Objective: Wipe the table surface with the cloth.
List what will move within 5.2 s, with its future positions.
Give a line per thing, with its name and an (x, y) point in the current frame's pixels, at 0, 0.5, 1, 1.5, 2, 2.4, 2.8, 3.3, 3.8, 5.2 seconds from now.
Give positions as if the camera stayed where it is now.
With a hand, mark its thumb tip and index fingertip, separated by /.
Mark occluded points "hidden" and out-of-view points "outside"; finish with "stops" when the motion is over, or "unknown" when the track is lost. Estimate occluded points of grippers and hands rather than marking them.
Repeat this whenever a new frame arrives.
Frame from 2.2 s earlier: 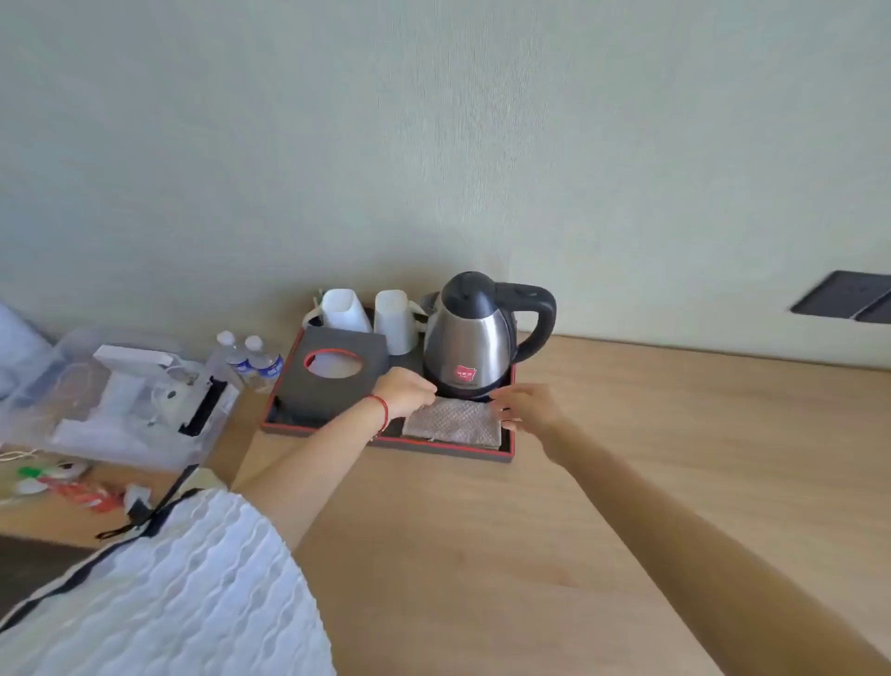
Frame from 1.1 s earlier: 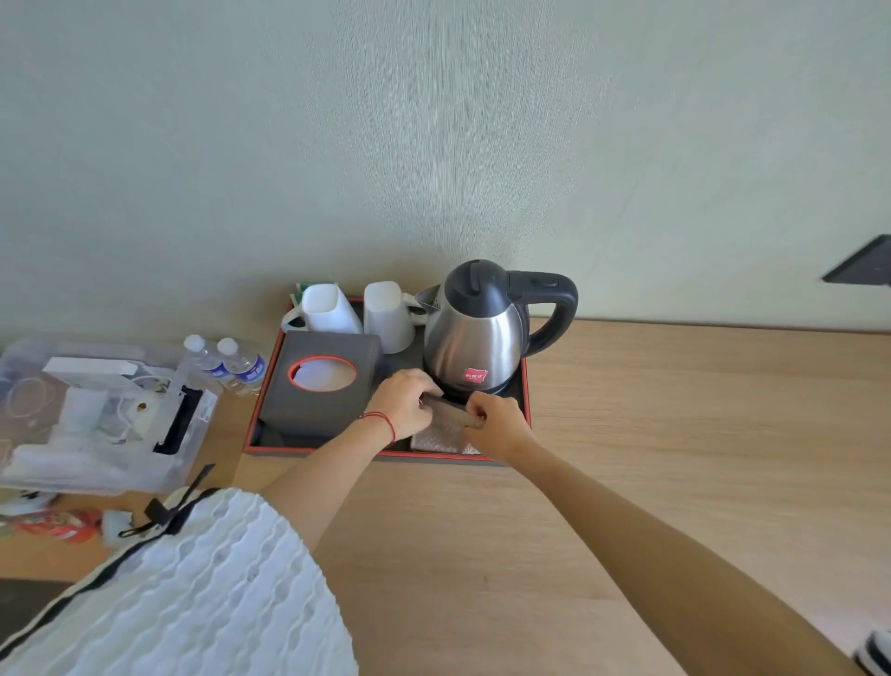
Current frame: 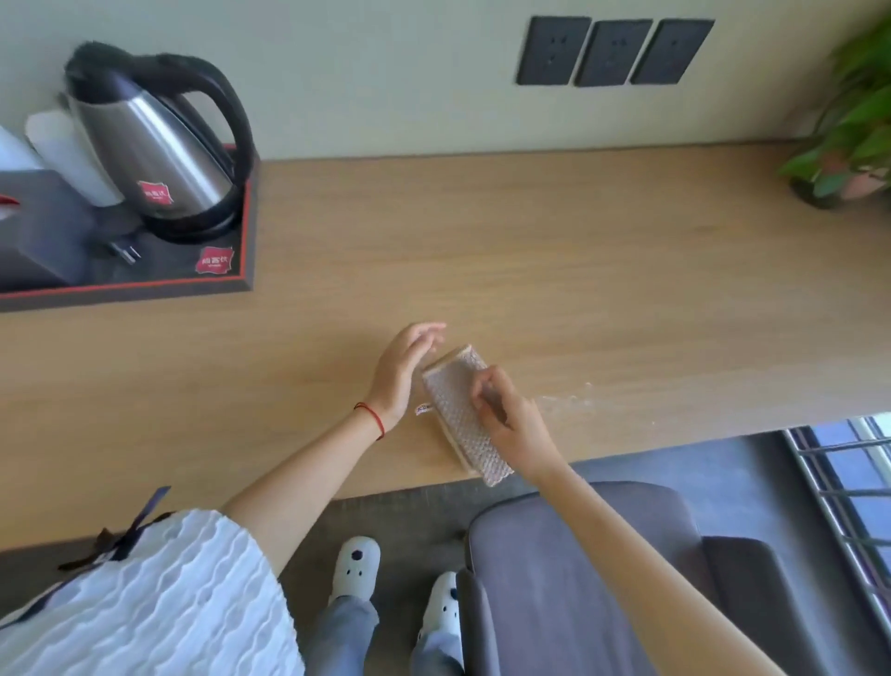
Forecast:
folded beige cloth: (465, 415) (538, 433) (568, 384) (532, 407) (536, 407) (629, 351) (568, 387) (528, 393) (557, 368) (579, 408)
left hand: (443, 335)/(453, 331) (472, 390)/(473, 359) (468, 387)/(472, 357) (468, 383)/(473, 357) (465, 388)/(472, 359) (469, 387)/(471, 361) (472, 386)/(471, 360) (471, 387)/(471, 361) (472, 388)/(472, 361) (484, 463)/(508, 447)
right hand: (485, 404)/(480, 397) (523, 452)/(529, 412) (575, 408)/(563, 373) (537, 429)/(523, 410) (532, 430)/(523, 419) (619, 358)/(614, 348) (575, 403)/(564, 397) (529, 411)/(518, 408) (556, 382)/(539, 365) (583, 420)/(568, 398)

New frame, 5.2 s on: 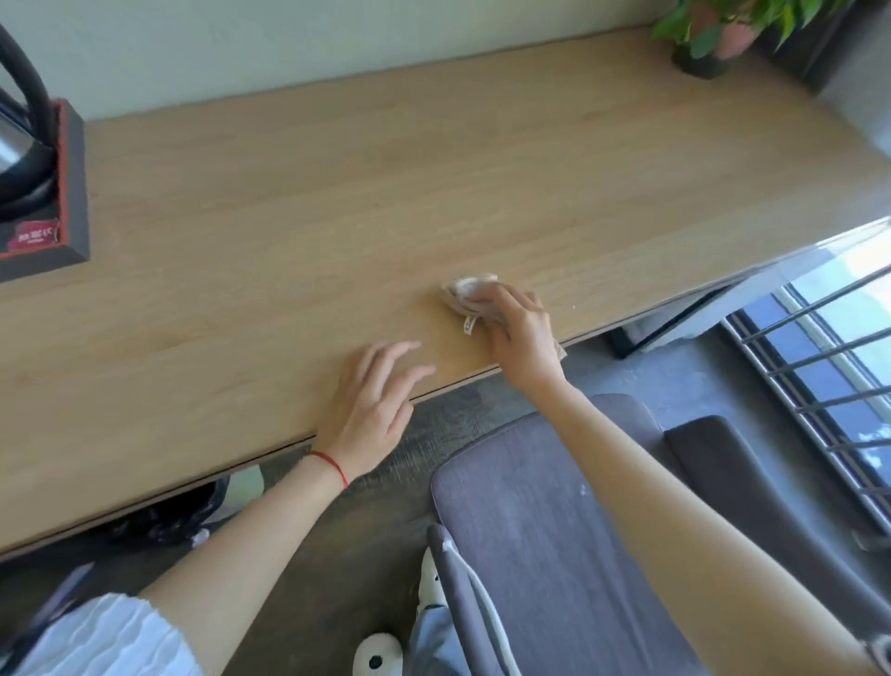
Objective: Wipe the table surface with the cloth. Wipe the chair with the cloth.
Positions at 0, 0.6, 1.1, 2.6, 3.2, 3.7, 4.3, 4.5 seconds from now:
folded beige cloth: (487, 307) (620, 516) (573, 535) (596, 502) (634, 548) outside outside outside
left hand: (394, 389)/(419, 367) (459, 582)/(456, 547) (470, 571)/(463, 551) (468, 572)/(468, 557) (479, 585)/(467, 554) outside/(608, 668) outside outside
right hand: (495, 319)/(474, 299) (634, 489)/(623, 464) (568, 535)/(575, 509) (610, 526)/(584, 494) (642, 540)/(631, 525) outside outside outside

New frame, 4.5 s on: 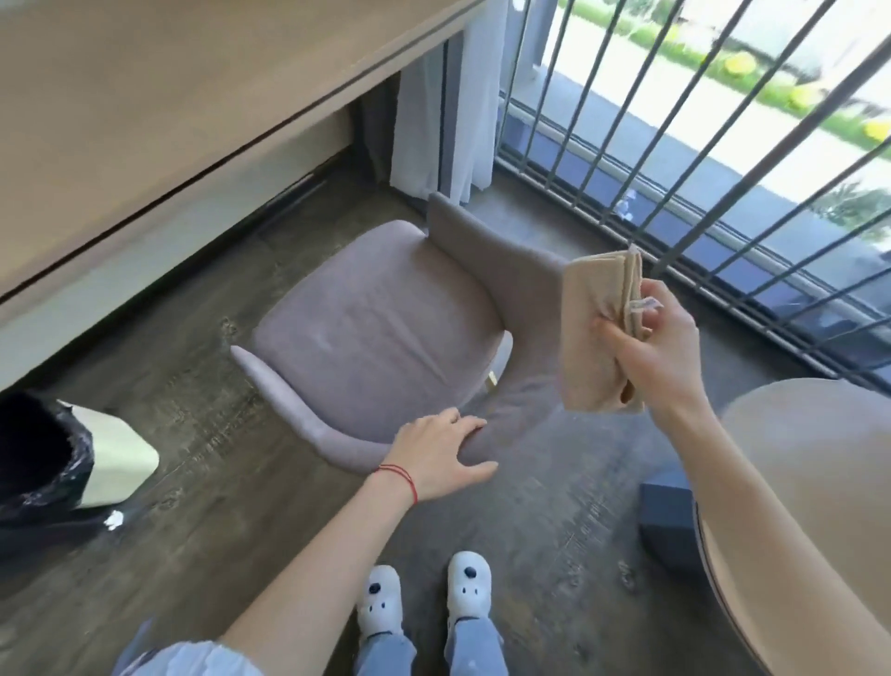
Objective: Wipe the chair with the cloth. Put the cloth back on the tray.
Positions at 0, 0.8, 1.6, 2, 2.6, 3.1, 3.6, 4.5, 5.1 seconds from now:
folded beige cloth: (601, 332) (594, 410) (550, 438) (560, 421) (516, 477) (497, 495) (559, 421) (573, 369) outside
left hand: (498, 462)/(486, 418) (552, 425)/(538, 407) (536, 432)/(558, 393) (520, 431)/(555, 398) (520, 433)/(558, 391) (521, 435)/(557, 393) (522, 432)/(550, 403) (579, 342)/(592, 335) outside
right hand: (595, 323)/(608, 292) (594, 411)/(609, 400) (551, 457)/(560, 418) (559, 447)/(577, 405) (505, 488)/(537, 448) (503, 508)/(516, 466) (560, 452)/(571, 409) (593, 446)/(573, 386) outside

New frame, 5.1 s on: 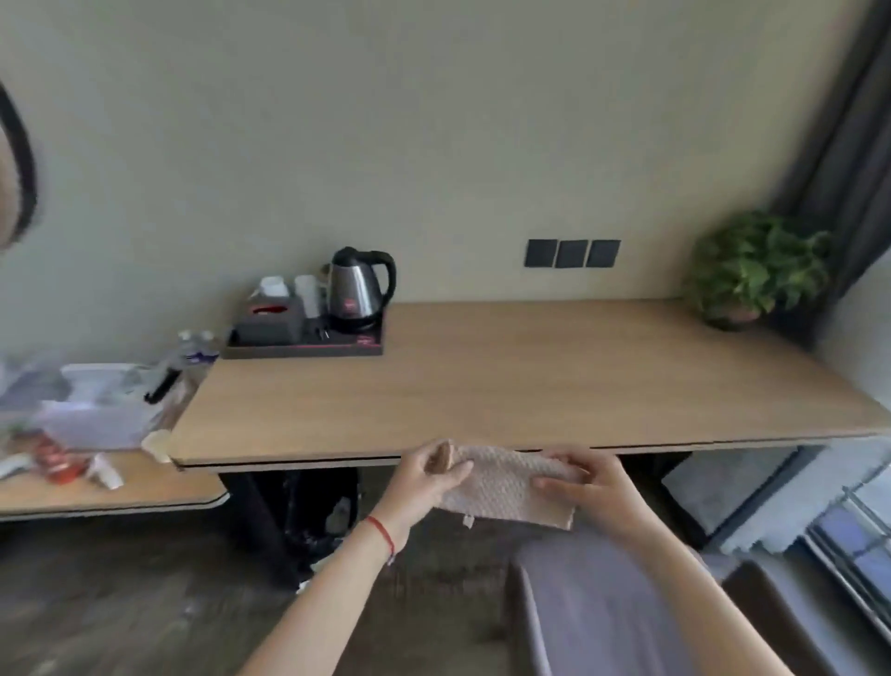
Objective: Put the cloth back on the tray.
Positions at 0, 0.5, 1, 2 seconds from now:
folded beige cloth: (507, 485) (356, 347) (348, 327) (347, 335)
left hand: (473, 465)/(461, 471) (325, 340)/(323, 339) (318, 327)/(322, 321) (315, 336)/(329, 331)
right hand: (534, 494)/(537, 471) (378, 340)/(381, 338) (380, 329)/(374, 315) (376, 334)/(367, 331)

